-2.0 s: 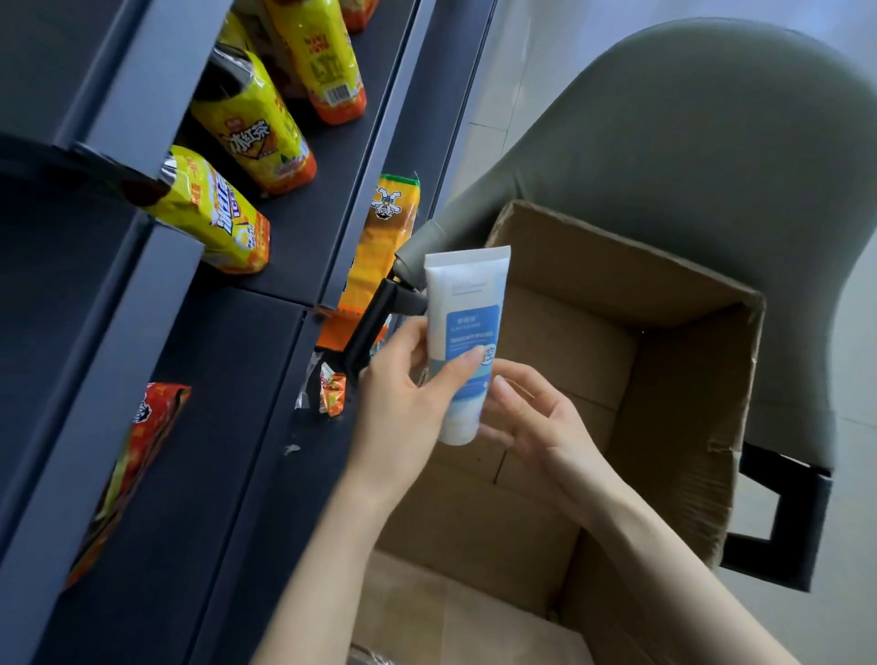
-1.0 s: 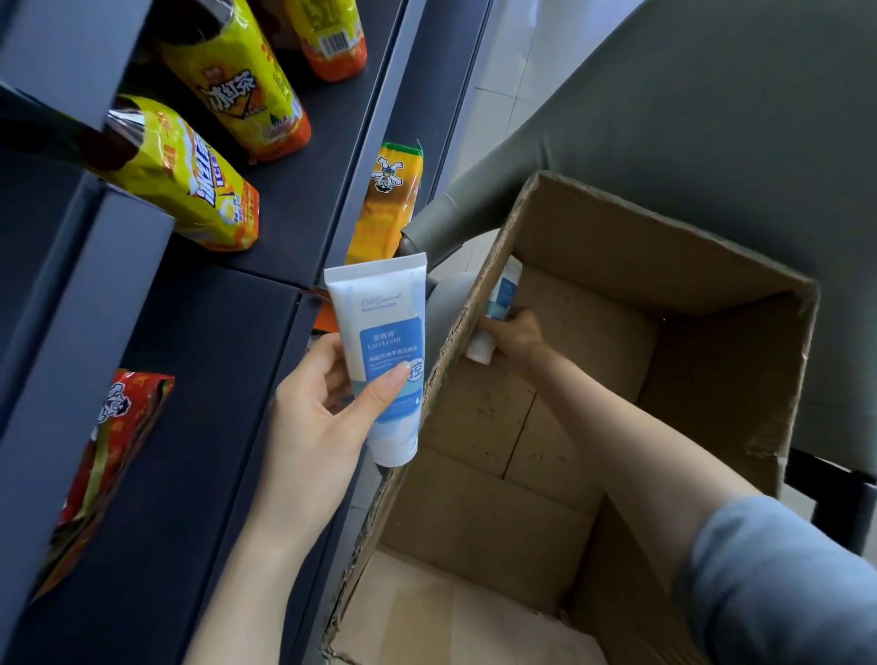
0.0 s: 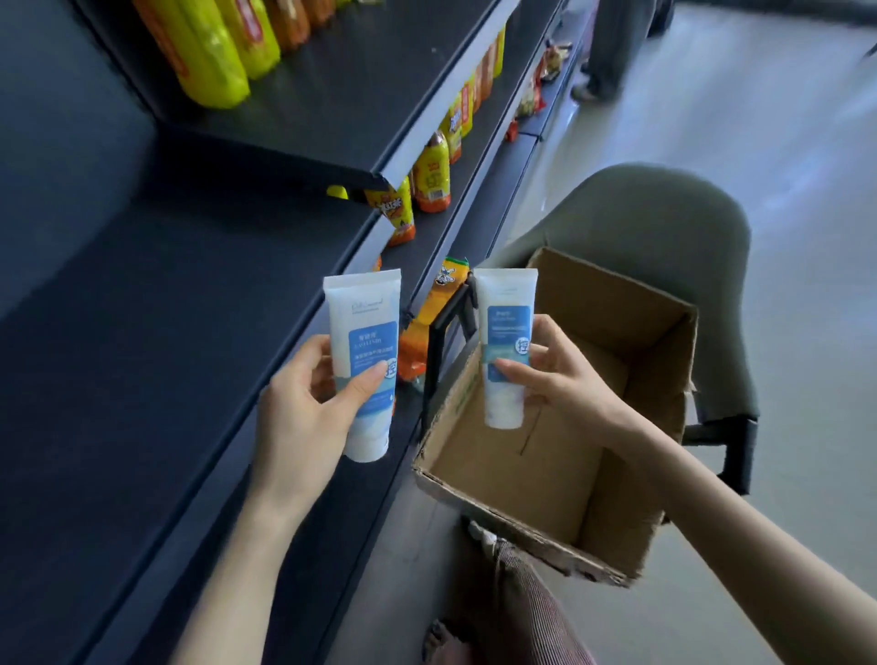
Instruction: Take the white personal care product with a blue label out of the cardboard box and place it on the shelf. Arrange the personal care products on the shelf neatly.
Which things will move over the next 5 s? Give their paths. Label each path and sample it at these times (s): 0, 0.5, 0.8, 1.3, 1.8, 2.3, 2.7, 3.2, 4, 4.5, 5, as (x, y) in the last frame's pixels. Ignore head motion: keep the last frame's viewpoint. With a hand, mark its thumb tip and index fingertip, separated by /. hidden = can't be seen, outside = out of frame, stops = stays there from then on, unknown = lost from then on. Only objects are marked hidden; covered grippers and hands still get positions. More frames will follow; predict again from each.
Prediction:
white tube with blue label: (366, 362) outside hidden hidden hidden hidden hidden hidden hidden hidden hidden
white tube with blue label: (506, 346) (217, 405) hidden hidden hidden hidden hidden hidden hidden hidden hidden
left hand: (384, 366)/(373, 356) outside unknown
right hand: (498, 364)/(504, 337) (219, 468)/(195, 334) unknown

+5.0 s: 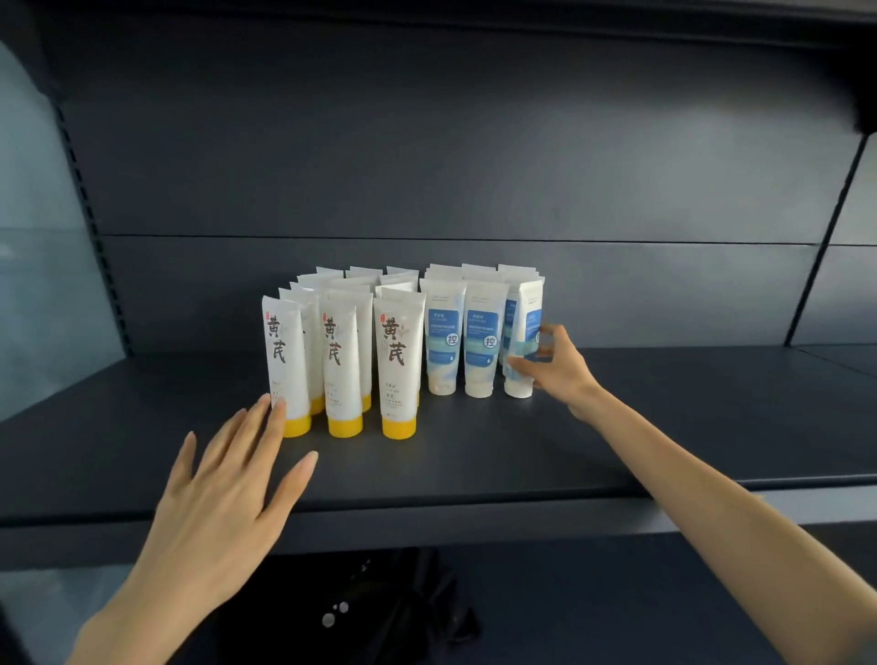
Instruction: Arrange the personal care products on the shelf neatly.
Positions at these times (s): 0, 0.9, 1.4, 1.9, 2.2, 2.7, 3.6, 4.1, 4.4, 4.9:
left hand: (304, 464)/(275, 392) (184, 350)/(165, 297) (280, 201)/(277, 181) (331, 248)/(333, 233) (335, 267)/(340, 266) (330, 270)/(325, 273) (340, 265)/(342, 267) (330, 273)/(329, 276) (328, 266)/(327, 269) (325, 266)/(326, 269)
right hand: (508, 359)/(530, 330) (496, 266)/(503, 249) (403, 164)/(402, 158) (375, 247)/(381, 249) (369, 273)/(371, 272) (374, 278)/(374, 278) (402, 267)/(408, 273) (402, 268)/(411, 276) (406, 271)/(408, 277) (412, 271)/(410, 274)

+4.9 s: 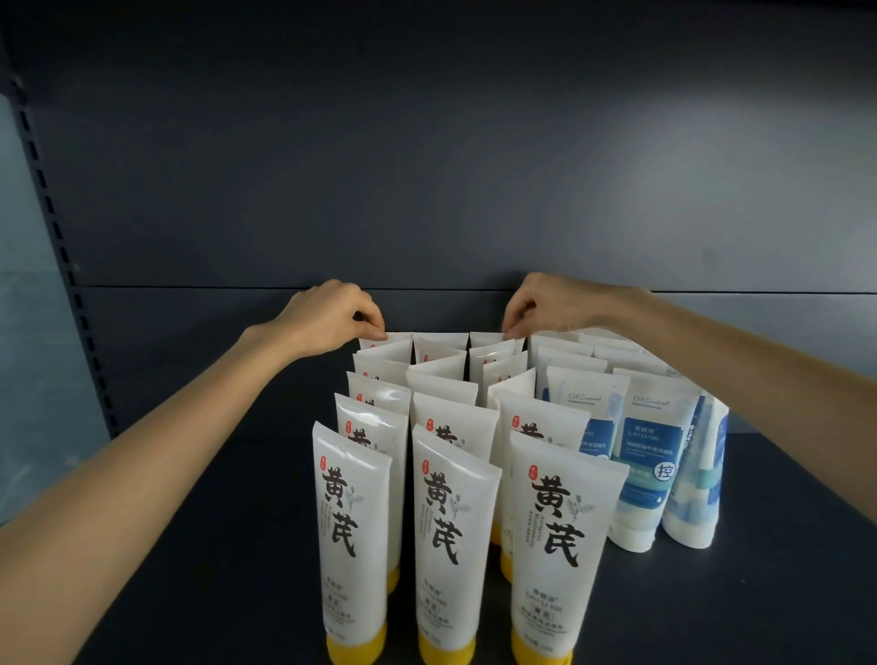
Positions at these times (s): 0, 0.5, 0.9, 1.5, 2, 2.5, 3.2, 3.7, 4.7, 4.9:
left hand: (384, 328)/(384, 330) (389, 335)/(383, 329) (388, 356)/(384, 357) (377, 348)/(375, 347) (414, 347)/(413, 340) (425, 353)/(417, 355) (422, 338)/(420, 339) (362, 336)/(364, 337) (373, 328)/(371, 323) (386, 349)/(381, 347)
right hand: (504, 335)/(499, 338) (472, 304)/(475, 314) (452, 348)/(444, 358) (440, 343)/(437, 345) (481, 341)/(485, 345) (502, 349)/(511, 353) (503, 349)/(515, 352) (456, 332)/(459, 334) (444, 333)/(453, 336) (447, 348)/(455, 353)

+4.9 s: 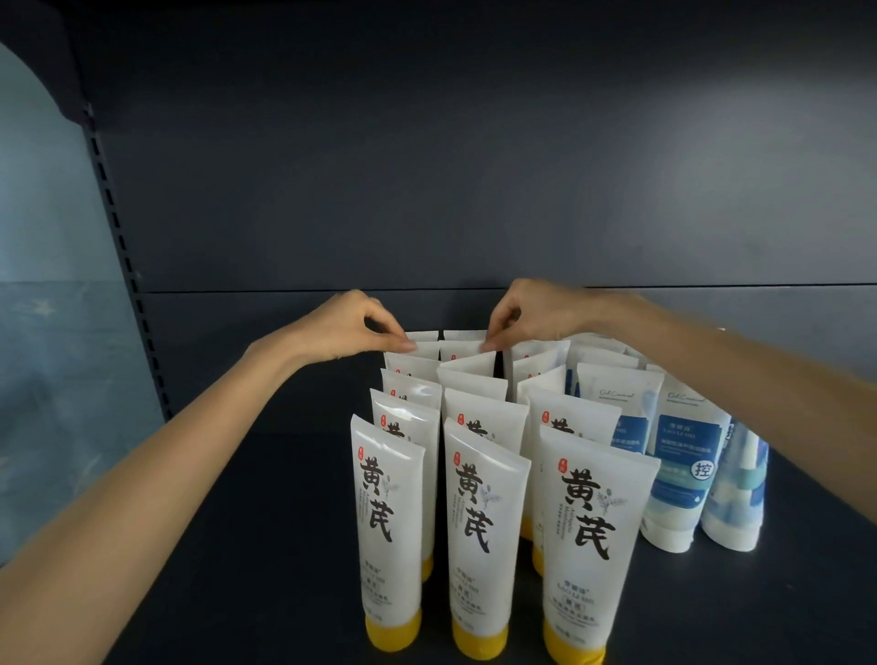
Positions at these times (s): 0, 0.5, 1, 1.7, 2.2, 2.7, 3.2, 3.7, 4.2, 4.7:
left hand: (417, 347)/(413, 346) (417, 348)/(417, 345) (423, 359)/(425, 357) (409, 361)/(402, 359) (403, 362)/(398, 359) (432, 352)/(431, 348) (480, 354)/(473, 354) (481, 358)/(475, 356) (446, 353)/(440, 355) (401, 383)/(400, 381)
right hand: (477, 346)/(485, 351) (486, 349)/(491, 354) (475, 357)/(470, 359) (477, 355)/(490, 360) (466, 356)/(479, 363) (520, 341)/(530, 350) (530, 359)/(541, 359) (528, 358)/(540, 361) (490, 348)/(500, 362) (470, 377)/(495, 386)

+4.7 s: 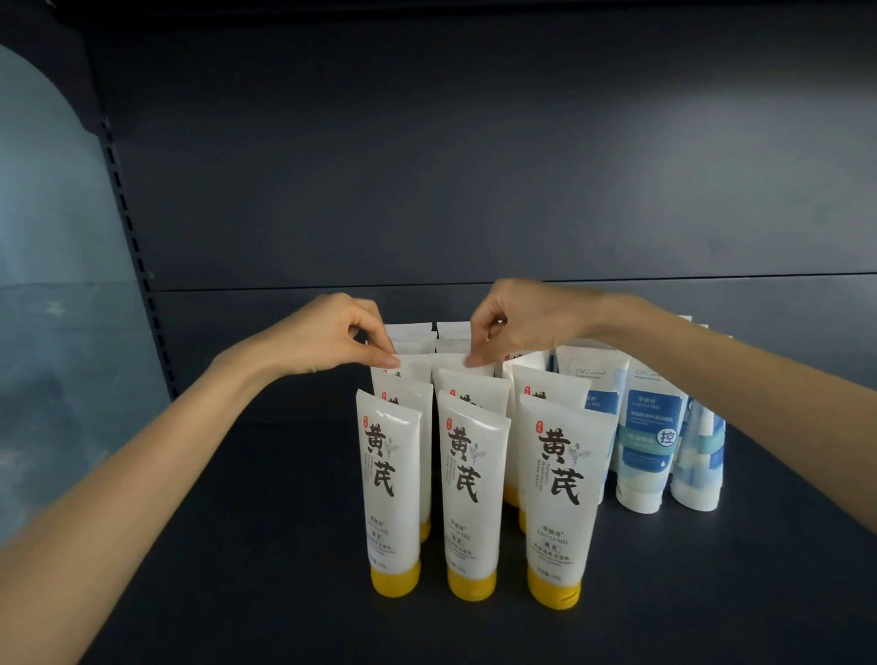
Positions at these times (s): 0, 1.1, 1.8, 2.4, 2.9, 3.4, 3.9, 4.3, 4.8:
left hand: (399, 367)/(399, 365) (422, 361)/(418, 357) (446, 362)/(442, 358) (447, 362)/(442, 359) (401, 385)/(403, 384) (391, 386)/(386, 382) (385, 384)/(384, 382) (398, 371)/(398, 365) (459, 385)/(448, 384)
right hand: (461, 359)/(484, 366) (518, 354)/(523, 362) (527, 358)/(544, 364) (530, 358)/(544, 361) (463, 385)/(470, 389) (462, 385)/(480, 388) (457, 381)/(475, 384) (484, 367)/(490, 366) (536, 384)/(556, 383)

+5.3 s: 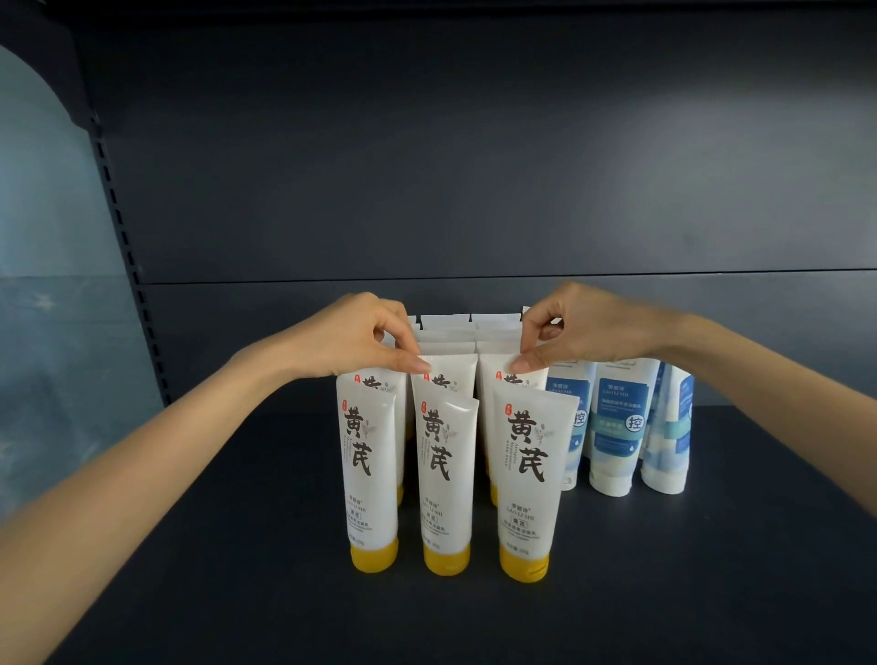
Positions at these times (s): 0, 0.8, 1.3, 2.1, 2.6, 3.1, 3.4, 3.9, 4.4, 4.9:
white tube with yellow cap: (369, 473) (369, 473) (369, 473) (370, 456) stops
white tube with yellow cap: (445, 474) (445, 474) (447, 477) (449, 456) stops
white tube with yellow cap: (530, 480) (530, 480) (530, 480) (530, 480) (530, 480) (540, 479) (525, 456) stops
left hand: (433, 369)/(432, 367) (430, 363)/(415, 356) (361, 385)/(368, 384) (354, 388)/(348, 388) (371, 386)/(373, 384) (376, 380)/(375, 383) (379, 382)/(379, 383) (378, 385)/(374, 383) (382, 318)/(382, 326) (517, 259)/(514, 262)
right hand: (502, 366)/(524, 367) (487, 346)/(499, 354) (435, 399)/(450, 407) (439, 387)/(454, 390) (482, 408)/(456, 372) (543, 411)/(564, 402) (528, 394)/(562, 387) (529, 388)/(552, 385) (533, 295)/(536, 310) (579, 259)/(591, 265)

